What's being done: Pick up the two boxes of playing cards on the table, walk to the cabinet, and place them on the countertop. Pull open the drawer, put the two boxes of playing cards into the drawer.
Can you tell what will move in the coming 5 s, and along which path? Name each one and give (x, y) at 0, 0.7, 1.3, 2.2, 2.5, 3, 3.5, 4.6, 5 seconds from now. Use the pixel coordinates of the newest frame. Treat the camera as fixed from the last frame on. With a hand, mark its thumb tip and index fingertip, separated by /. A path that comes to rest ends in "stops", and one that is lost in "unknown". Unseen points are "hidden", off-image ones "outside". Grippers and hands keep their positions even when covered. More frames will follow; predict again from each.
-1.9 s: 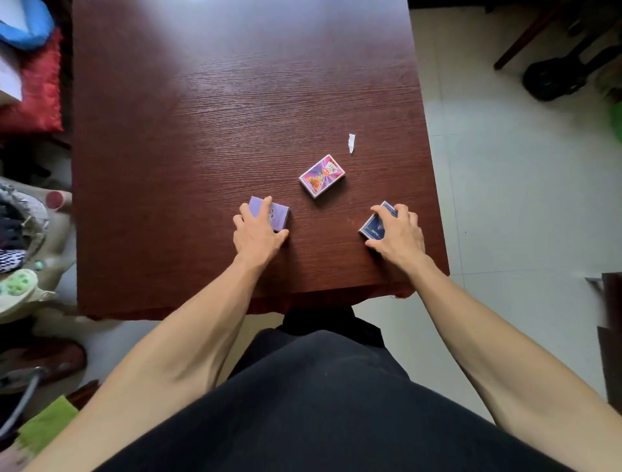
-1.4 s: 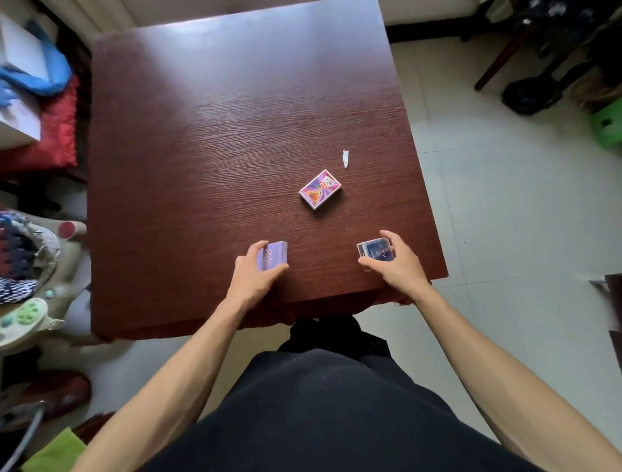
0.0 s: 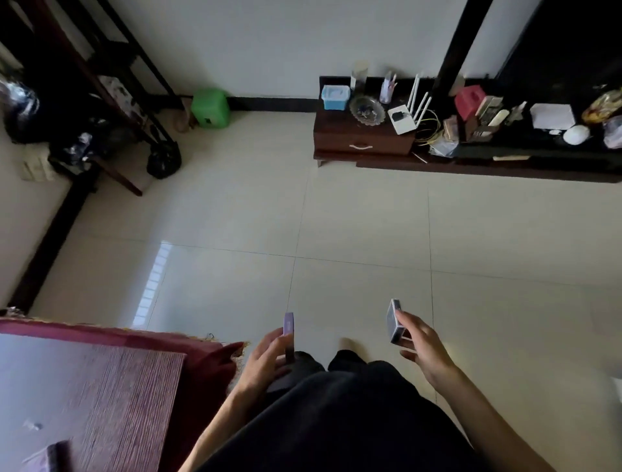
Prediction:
purple playing card box: (290, 331) (313, 188) (349, 94) (314, 41) (314, 50) (323, 105) (326, 124) stops
navy blue playing card box: (396, 321) (404, 198) (416, 117) (362, 44) (353, 45) (344, 100) (339, 118) (341, 123) (341, 123)
left hand: (292, 340)/(295, 337) (313, 189)/(317, 195) (350, 90)/(351, 102) (315, 36)/(316, 45) (318, 42)/(311, 55) (326, 110)/(318, 98) (325, 129)/(323, 115) (342, 138)/(340, 141) (347, 136)/(344, 137)
right hand: (398, 315)/(392, 318) (406, 194)/(402, 201) (419, 116)/(414, 122) (362, 37)/(361, 50) (349, 40)/(357, 52) (342, 106)/(346, 101) (341, 125)/(340, 119) (356, 146)/(361, 143) (358, 150)/(361, 149)

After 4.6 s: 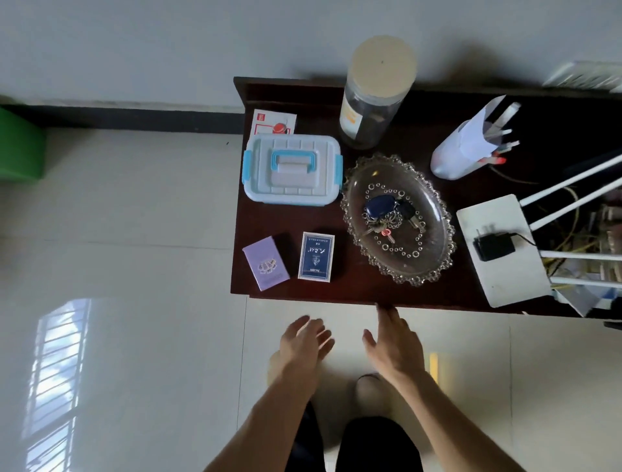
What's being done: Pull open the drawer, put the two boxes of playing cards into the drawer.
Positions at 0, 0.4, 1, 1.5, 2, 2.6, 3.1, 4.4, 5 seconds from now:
dark wooden drawer: (372, 305) (372, 305) (363, 305) (375, 328) (374, 331) (373, 351) (370, 382) (364, 417) (364, 417)
left hand: (320, 324)/(315, 319) (336, 308)/(328, 293) (331, 302)/(324, 295) (320, 322)/(316, 325) (321, 328)/(323, 336) (320, 354)/(325, 363) (319, 389)/(323, 400) (282, 344)/(273, 334) (272, 292)/(263, 242)
right hand: (364, 329)/(377, 302) (367, 322)/(373, 300) (365, 322)/(374, 305) (353, 355)/(368, 332) (451, 333)/(438, 354) (452, 358)/(443, 375) (453, 392)/(444, 412) (349, 346)/(354, 337) (324, 276)/(309, 235)

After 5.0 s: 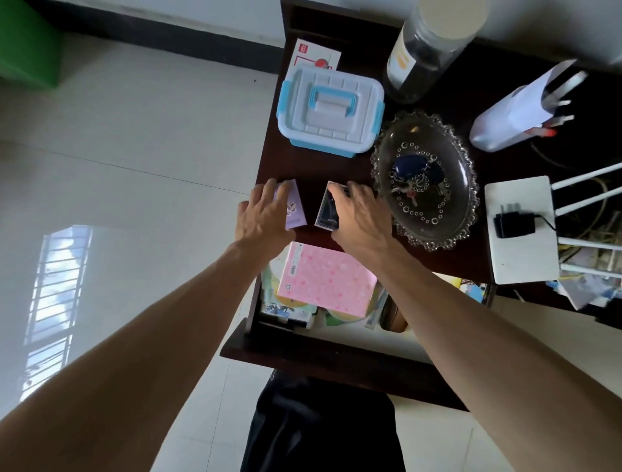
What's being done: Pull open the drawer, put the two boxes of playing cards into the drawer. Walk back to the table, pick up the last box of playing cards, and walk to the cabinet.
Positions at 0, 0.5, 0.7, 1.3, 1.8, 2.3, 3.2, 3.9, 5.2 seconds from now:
purple playing card box: (292, 205) (300, 266) (317, 318) (347, 340) (358, 341) (376, 371) (419, 359) (435, 353) hidden
navy blue playing card box: (330, 207) (359, 273) (393, 329) (439, 333) stops
left hand: (288, 235)/(287, 184) (312, 297)/(289, 246) (334, 341)/(305, 301) (365, 359)/(331, 324) (372, 360)/(343, 323) (375, 404)/(372, 346) (339, 356)/(334, 345) (325, 366)/(325, 363) unknown
right hand: (342, 227)/(334, 184) (348, 299)/(366, 290) (375, 344)/(388, 352) (421, 337)/(432, 347) (424, 335)/(445, 340) (378, 396)/(378, 352) (404, 368)/(427, 348) (421, 358)/(455, 342) unknown

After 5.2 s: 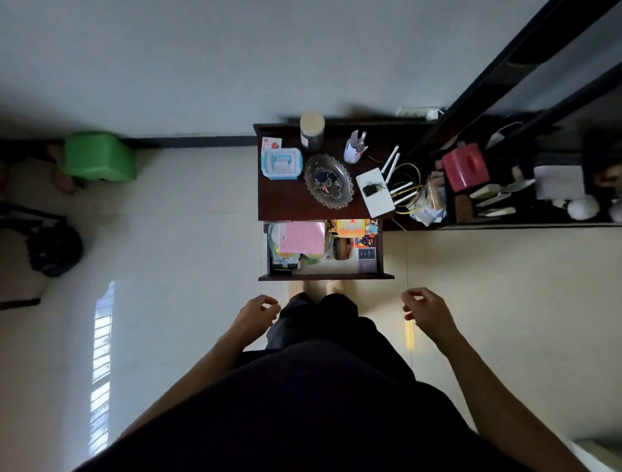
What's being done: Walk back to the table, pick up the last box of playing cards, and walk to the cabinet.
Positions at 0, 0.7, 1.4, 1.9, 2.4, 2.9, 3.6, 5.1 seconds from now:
left hand: (278, 306)/(277, 308) outside/(265, 467) outside outside unknown
right hand: (403, 298)/(403, 301) (367, 282)/(371, 283) outside outside unknown

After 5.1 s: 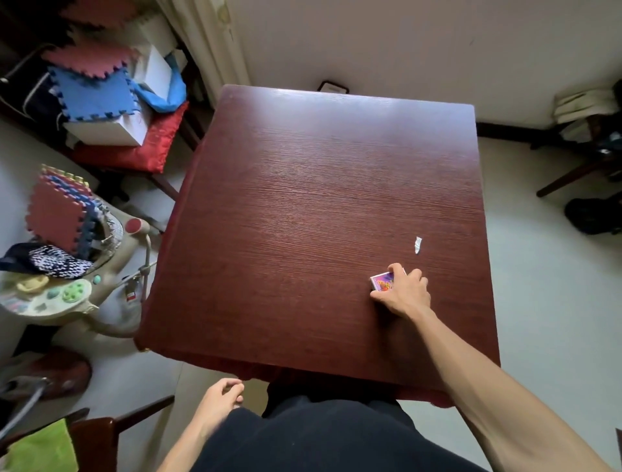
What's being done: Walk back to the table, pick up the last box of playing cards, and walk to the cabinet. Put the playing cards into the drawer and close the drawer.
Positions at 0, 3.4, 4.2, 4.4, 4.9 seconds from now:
colorful pink and orange playing card box: (385, 282) outside outside outside outside
left hand: (238, 392)/(241, 390) outside outside outside outside
right hand: (371, 294)/(390, 275) outside outside outside outside

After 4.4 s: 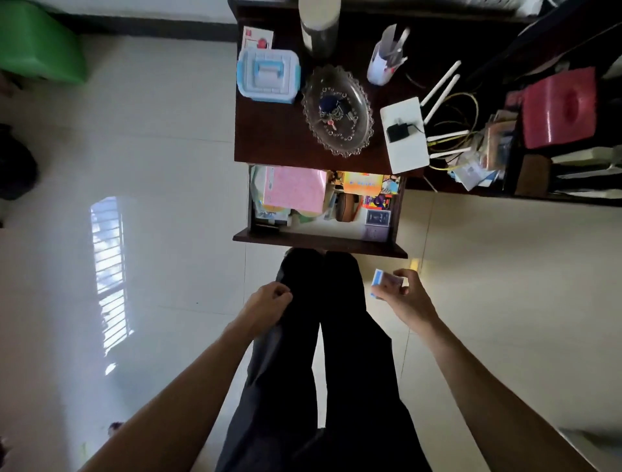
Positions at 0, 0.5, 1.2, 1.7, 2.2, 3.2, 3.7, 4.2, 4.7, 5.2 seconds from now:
colorful pink and orange playing card box: (386, 283) (364, 238) (370, 234) (370, 233) (373, 232) (373, 232) (373, 232) (373, 232) (373, 232) hidden
dark wooden drawer: (320, 243) (320, 243) (320, 243) (320, 243) (320, 243) (319, 243) (323, 238) (324, 218) (326, 197) (328, 176)
left hand: (291, 297)/(292, 298) (301, 249)/(297, 235) (300, 262)/(297, 239) (299, 259)/(296, 241) (295, 243)/(298, 241) (275, 242)/(280, 245) (277, 237)/(282, 241) (277, 216)/(281, 219) (278, 194)/(283, 196) (281, 177)/(288, 176)
right hand: (375, 285)/(391, 278) (351, 243)/(368, 233) (360, 240)/(380, 227) (361, 237)/(380, 224) (361, 241)/(363, 243) (364, 251)/(358, 257) (367, 244)/(359, 252) (371, 227)/(360, 231) (374, 204)/(363, 208) (371, 187)/(365, 184)

